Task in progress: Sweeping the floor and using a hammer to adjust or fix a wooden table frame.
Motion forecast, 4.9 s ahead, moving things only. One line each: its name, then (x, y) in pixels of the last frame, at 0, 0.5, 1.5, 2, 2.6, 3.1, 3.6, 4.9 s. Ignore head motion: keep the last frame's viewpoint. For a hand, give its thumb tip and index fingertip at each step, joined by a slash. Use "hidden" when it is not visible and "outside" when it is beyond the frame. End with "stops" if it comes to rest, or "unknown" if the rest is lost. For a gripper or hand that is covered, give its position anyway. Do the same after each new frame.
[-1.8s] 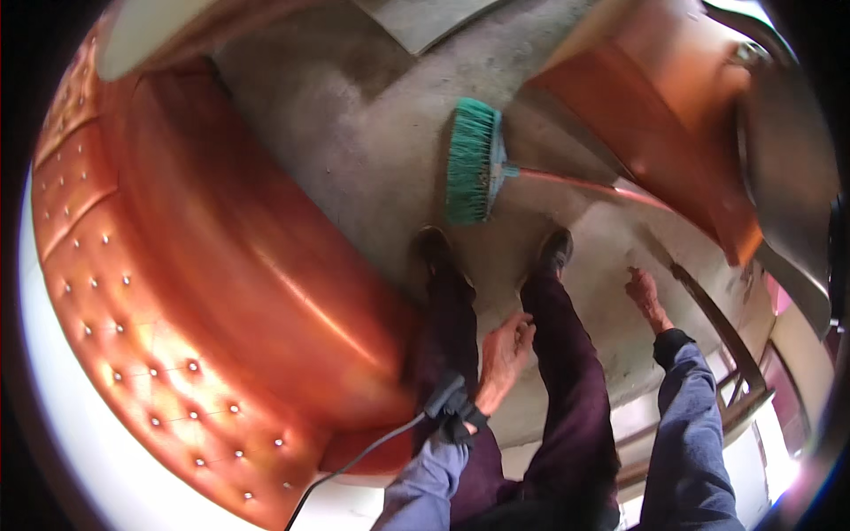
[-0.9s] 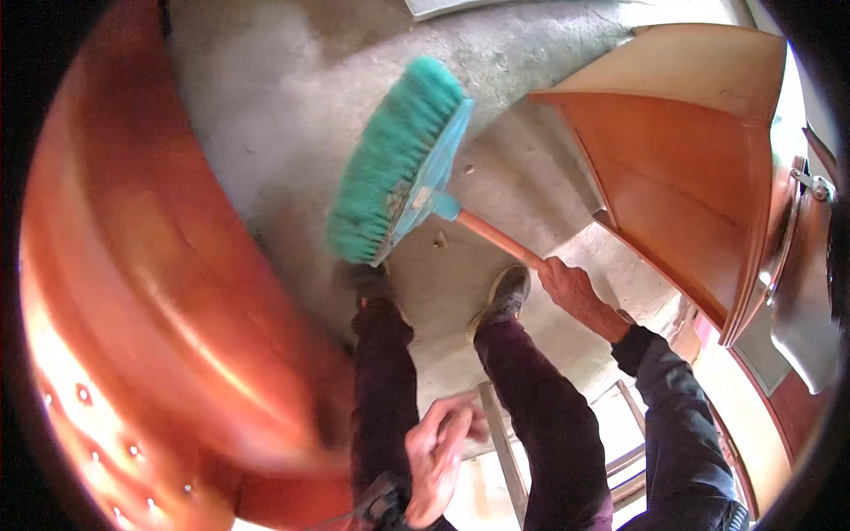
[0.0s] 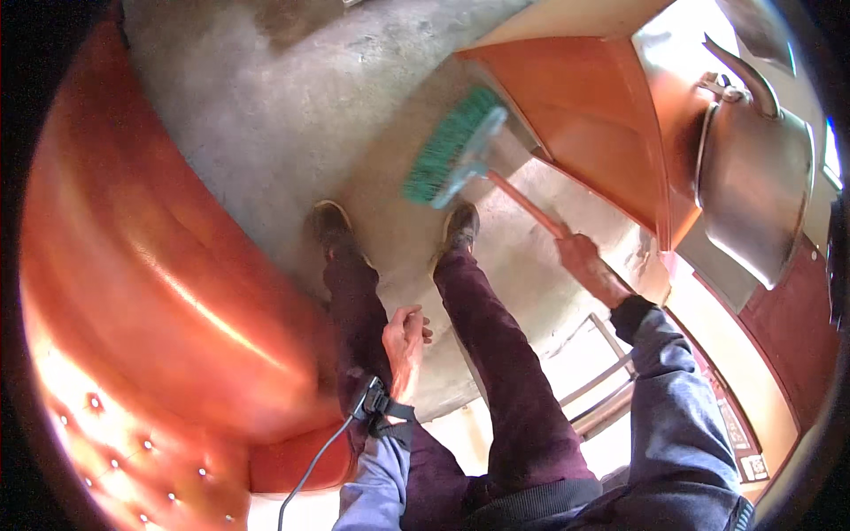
broom with green bristles and red handle: (538, 215) (534, 263) (297, 233) (349, 301) (369, 363) (393, 461) (443, 439) (512, 301)
left hand: (419, 314)/(421, 310) (409, 317)/(412, 310) (418, 320)/(422, 313) (503, 371)/(500, 360) (497, 374)/(497, 365) (500, 388)/(499, 379) (515, 399)/(517, 389) (525, 436)/(520, 426)
right hand: (554, 240)/(558, 228) (529, 249)/(522, 230) (344, 222)/(320, 201) (422, 212)/(410, 193) (443, 277)/(422, 260) (506, 276)/(495, 267) (482, 262)/(459, 264) (571, 197)/(570, 181)

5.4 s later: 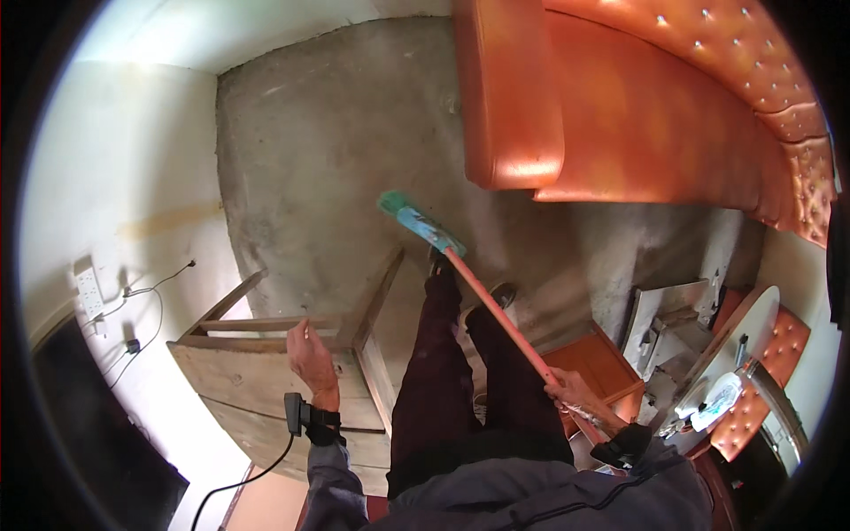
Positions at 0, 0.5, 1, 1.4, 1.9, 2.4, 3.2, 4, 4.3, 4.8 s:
broom with green bristles and red handle: (494, 309) (433, 114) (458, 202) (474, 274) (469, 287) (490, 358) (440, 269) (432, 334) (441, 285) (473, 349)
left hand: (309, 327)/(306, 321) (315, 324)/(315, 324) (321, 318)/(320, 316) (309, 306)/(307, 304) (303, 303)/(302, 301) (303, 304)/(302, 304) (303, 303)/(304, 304) (295, 303)/(294, 304) (307, 301)/(307, 300) (293, 302)/(293, 302)
right hand: (546, 389)/(541, 377) (446, 160)/(451, 159) (469, 270)/(471, 264) (499, 342)/(500, 336) (485, 335)/(482, 340) (499, 439)/(502, 427) (447, 314)/(446, 312) (450, 429)/(456, 402) (437, 336)/(434, 321) (472, 445)/(482, 420)

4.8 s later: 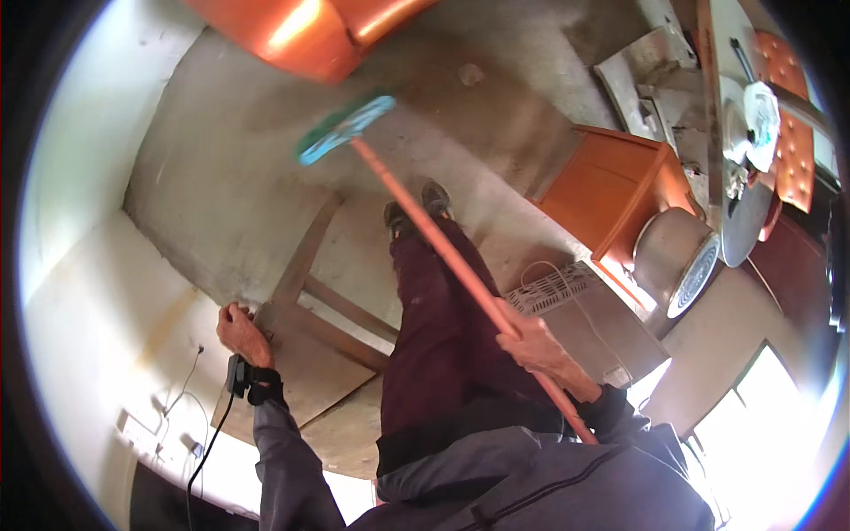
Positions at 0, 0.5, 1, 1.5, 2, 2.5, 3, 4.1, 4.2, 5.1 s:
broom with green bristles and red handle: (425, 223) (425, 230) (561, 221) (498, 151) (458, 238) (336, 187) (526, 196) (307, 193) (335, 178) (382, 152)
left hand: (232, 304)/(238, 305) (226, 307)/(233, 306) (232, 302)/(236, 302) (228, 306)/(234, 305) (248, 293)/(250, 293) (246, 286)/(248, 286) (249, 289)/(253, 291) (252, 285)/(255, 289) (253, 286)/(255, 290) (252, 292)/(255, 297)
right hand: (503, 337)/(500, 299) (488, 300)/(477, 272) (615, 337)/(610, 302) (532, 218)/(523, 196) (581, 354)/(565, 315) (400, 204)/(407, 197) (635, 281)/(627, 262) (367, 164)/(367, 158) (428, 155)/(426, 150) (542, 143)/(535, 152)

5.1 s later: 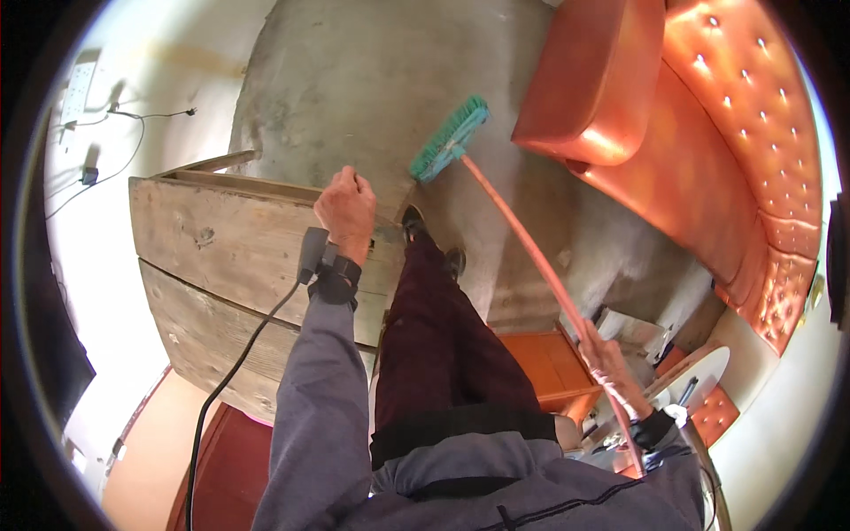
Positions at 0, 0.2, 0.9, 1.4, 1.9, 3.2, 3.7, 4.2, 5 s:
broom with green bristles and red handle: (525, 236) (529, 185) (386, 143) (471, 41) (444, 34) (475, 30) (332, 139) (350, 126) (338, 19)
left hand: (357, 177)/(353, 183) (367, 177)/(363, 183) (385, 200)/(380, 204) (388, 216)/(375, 202) (387, 220)/(375, 204) (377, 213)/(365, 195) (384, 235)/(374, 210) (389, 221)/(376, 205) (390, 188)/(387, 182)
right hand: (596, 338)/(581, 333) (618, 254)/(608, 271) (499, 114)/(472, 105) outside outside outside (369, 120)/(364, 121) (413, 93)/(406, 91) (418, 6)/(413, 11)

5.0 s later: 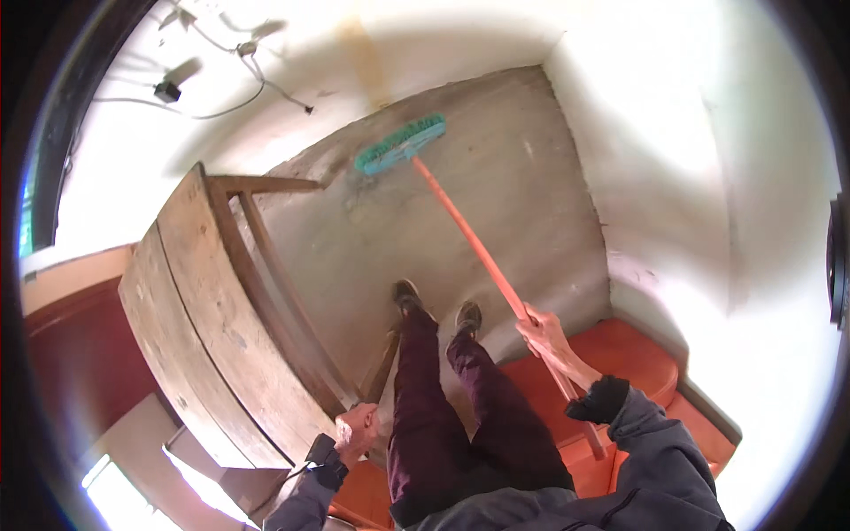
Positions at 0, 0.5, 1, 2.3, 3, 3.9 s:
broom with green bristles and red handle: (475, 243) (442, 186) (260, 175) (295, 48) (310, 65) (78, 317)
left hand: (380, 415)/(382, 406) (454, 344)/(464, 337) (233, 293)/(260, 280) (524, 26)/(547, 91) (330, 340)/(356, 316) (64, 259)/(100, 217)
right hand: (520, 323)/(515, 313) (443, 236)/(445, 240) (268, 221)/(276, 234) (364, 125)/(377, 127) (503, 20)/(475, 58) (50, 302)/(105, 256)

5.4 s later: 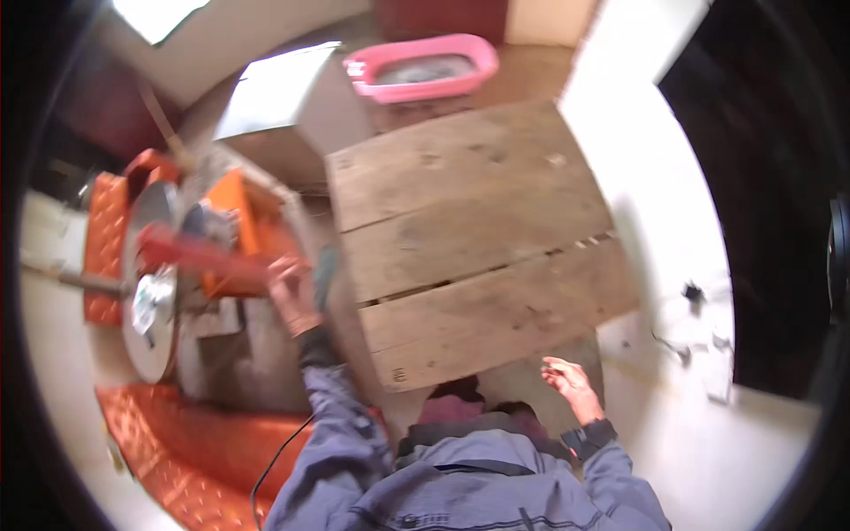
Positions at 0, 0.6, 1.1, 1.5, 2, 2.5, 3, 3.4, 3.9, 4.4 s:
broom with green bristles and red handle: (266, 272) (303, 306) stops
wooden plank table: (471, 239) (471, 239) (488, 255) (487, 247) (485, 275) (502, 292) stops
left hand: (273, 270)/(272, 267) (309, 321)/(319, 329) (368, 355)/(370, 370) (380, 352)/(380, 369) (377, 379)/(375, 397) (382, 398)/(381, 418) (394, 409)/(397, 421) (397, 417)/(401, 420) (397, 421)/(404, 430) (398, 414)/(400, 424)
right hand: (553, 366)/(547, 359) (620, 353)/(616, 353) (620, 282)/(627, 294) (629, 285)/(636, 298) (632, 321)/(633, 330) (629, 334)/(633, 345) (625, 337)/(631, 350) (624, 335)/(629, 346) (625, 338)/(630, 349) (627, 338)/(634, 335)

